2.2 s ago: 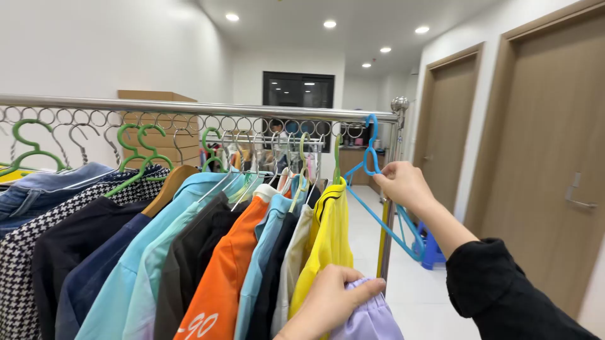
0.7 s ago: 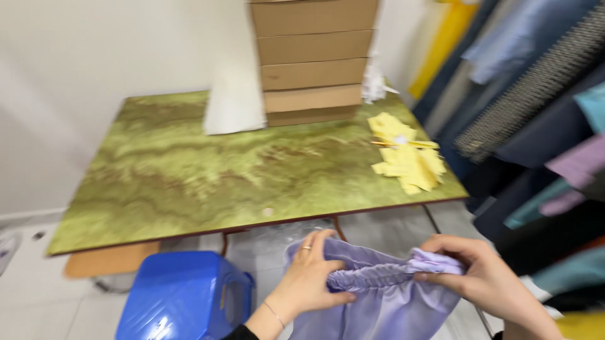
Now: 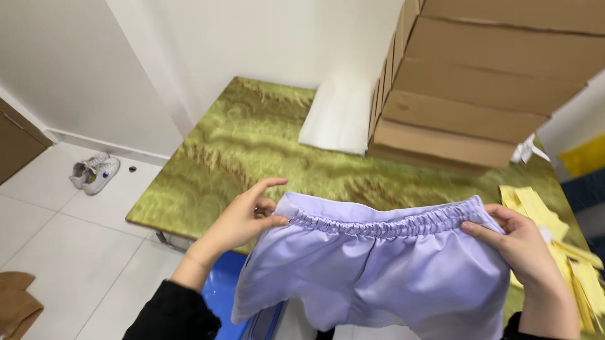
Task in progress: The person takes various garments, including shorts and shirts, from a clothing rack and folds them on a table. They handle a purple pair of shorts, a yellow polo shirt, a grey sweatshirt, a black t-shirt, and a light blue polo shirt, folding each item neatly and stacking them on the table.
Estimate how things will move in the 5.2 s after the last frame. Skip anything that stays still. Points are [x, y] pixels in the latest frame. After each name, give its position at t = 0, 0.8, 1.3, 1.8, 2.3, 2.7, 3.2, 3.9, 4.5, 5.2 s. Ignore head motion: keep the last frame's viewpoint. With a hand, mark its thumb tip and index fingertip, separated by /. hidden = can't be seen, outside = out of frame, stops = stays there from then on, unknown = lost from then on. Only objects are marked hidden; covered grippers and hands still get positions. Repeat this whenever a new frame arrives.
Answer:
purple satin shorts: [373, 269] [351, 220] [344, 227] [387, 223] [393, 244] [382, 235] [379, 210] [382, 229] [368, 204] [361, 207]
left hand: [287, 222]/[290, 183] [294, 176]/[287, 172] [253, 224]/[253, 222] [438, 223]/[449, 201] [369, 181]/[353, 162] [324, 193]/[315, 196] [345, 215]/[345, 198] [346, 243]/[347, 235] [354, 260]/[381, 240] [344, 261]/[365, 248]
right hand: [463, 228]/[466, 216] [395, 212]/[398, 195] [376, 272]/[384, 256] [411, 269]/[414, 260] [441, 275]/[436, 275] [443, 239]/[442, 248] [413, 225]/[426, 207] [443, 290]/[444, 293] [383, 257]/[375, 258] [381, 257]/[400, 246]

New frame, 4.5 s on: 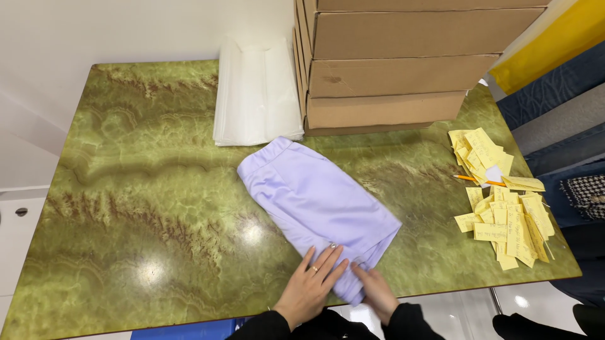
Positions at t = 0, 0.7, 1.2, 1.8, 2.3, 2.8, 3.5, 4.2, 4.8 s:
purple satin shorts: [321, 208] [312, 214] [289, 232] [280, 238] [284, 234] [277, 232] [264, 225] [263, 219] [267, 198]
left hand: [323, 289]/[346, 260] [313, 287]/[332, 266] [267, 288]/[272, 285] [284, 315]/[278, 273] [256, 258]/[259, 260] [277, 275]/[290, 261] [250, 248]/[243, 238] [253, 248]/[267, 233] [270, 211]/[272, 187]
right hand: [352, 264]/[343, 261] [351, 270]/[367, 247] [344, 280]/[341, 279] [323, 306]/[313, 276] [326, 251]/[330, 250] [317, 248]/[328, 251] [296, 228]/[303, 225] [292, 244]/[288, 229] [298, 197]/[300, 205]

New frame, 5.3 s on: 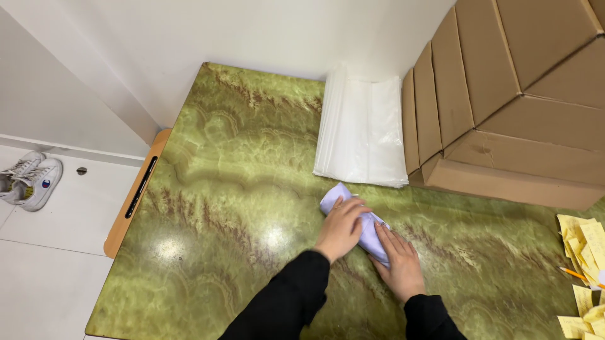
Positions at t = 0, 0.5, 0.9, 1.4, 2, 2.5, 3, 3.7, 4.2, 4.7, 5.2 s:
purple satin shorts: [362, 225] [280, 196] [281, 142] [318, 94] stops
left hand: [361, 219]/[371, 211] [301, 232]/[292, 208] [286, 167]/[282, 140] [317, 114]/[320, 92] [309, 140]/[310, 120] [428, 203]/[436, 199] outside unknown
right hand: [370, 259]/[378, 226] [295, 246]/[302, 206] [340, 223]/[344, 205] [338, 227]/[344, 212] [344, 226]/[353, 202] [526, 271]/[522, 261] outside unknown

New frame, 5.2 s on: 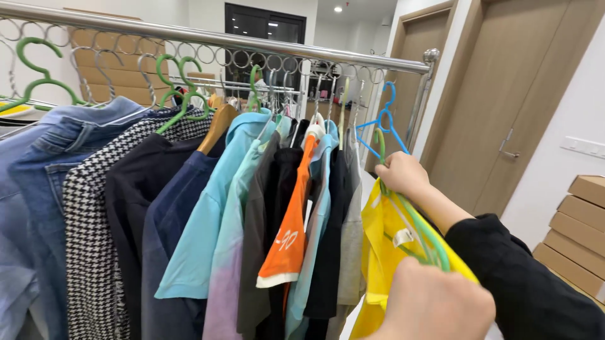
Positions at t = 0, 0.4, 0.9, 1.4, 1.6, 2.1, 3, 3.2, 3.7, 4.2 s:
yellow polo shirt with black trim: [397, 260] [387, 303] [384, 226] [372, 225] [368, 257] outside outside outside outside hidden
green plastic hanger: [405, 212] [462, 178] [396, 149] [381, 150] [380, 145] [380, 145] hidden hidden hidden hidden
left hand: [465, 309]/[459, 320] [402, 274]/[388, 273] [394, 187]/[381, 202] [379, 186]/[372, 190] [375, 208]/[367, 216] outside unknown
right hand: [382, 169]/[394, 177] [391, 152]/[407, 159] [382, 96]/[395, 109] [366, 110]/[381, 119] [392, 176]/[408, 177] outside unknown

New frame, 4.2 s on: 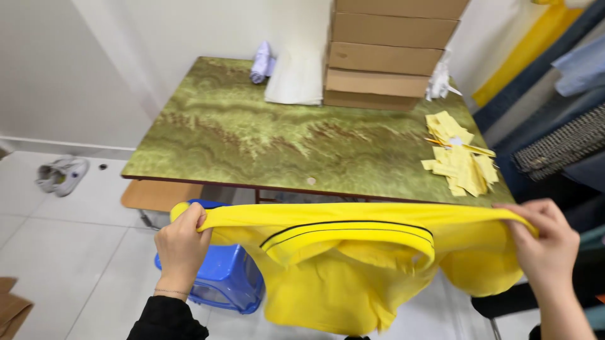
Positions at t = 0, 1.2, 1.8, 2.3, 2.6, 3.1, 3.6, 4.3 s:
yellow polo shirt with black trim: [345, 260] [322, 139] [314, 144] [319, 152] [319, 153] stops
left hand: [197, 222]/[196, 230] [242, 99]/[237, 99] [271, 116]/[262, 111] [314, 123]/[313, 134] [302, 135]/[302, 132] [245, 148]/[231, 162] [234, 129]/[241, 141] [238, 137]/[244, 145]
right hand: [509, 215]/[504, 201] [388, 102]/[390, 105] [359, 120]/[366, 119] [343, 116]/[344, 124] [336, 124]/[333, 125] [352, 154]/[349, 144] stops

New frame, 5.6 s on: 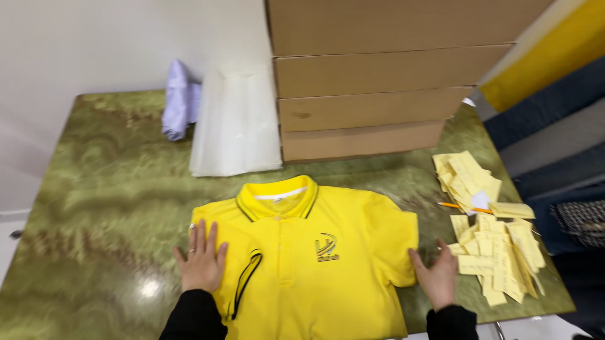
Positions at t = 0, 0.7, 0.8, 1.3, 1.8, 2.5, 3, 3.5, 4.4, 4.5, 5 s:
yellow polo shirt with black trim: [302, 264] [303, 259] [302, 259] [287, 266] [292, 266] [283, 286] [288, 291] [287, 299] [294, 297] [294, 298] [293, 302]
left hand: [225, 243]/[214, 222] [225, 242]/[214, 220] [225, 242]/[214, 220] [227, 241]/[216, 221] [223, 219]/[208, 214] [188, 266]/[194, 260] [222, 265]/[211, 256] [196, 299]/[200, 288] [203, 306]/[205, 282] [221, 318]/[204, 305] [215, 307]/[206, 286]
right hand: [412, 252]/[440, 241] [407, 244]/[431, 243] [409, 245]/[427, 252] [324, 280]/[321, 255] [339, 206]/[352, 195] [378, 246]/[376, 240] [356, 254]/[356, 238] [375, 273]/[366, 272] [381, 266]/[369, 264] [370, 288]/[370, 271] [359, 279]/[364, 256]

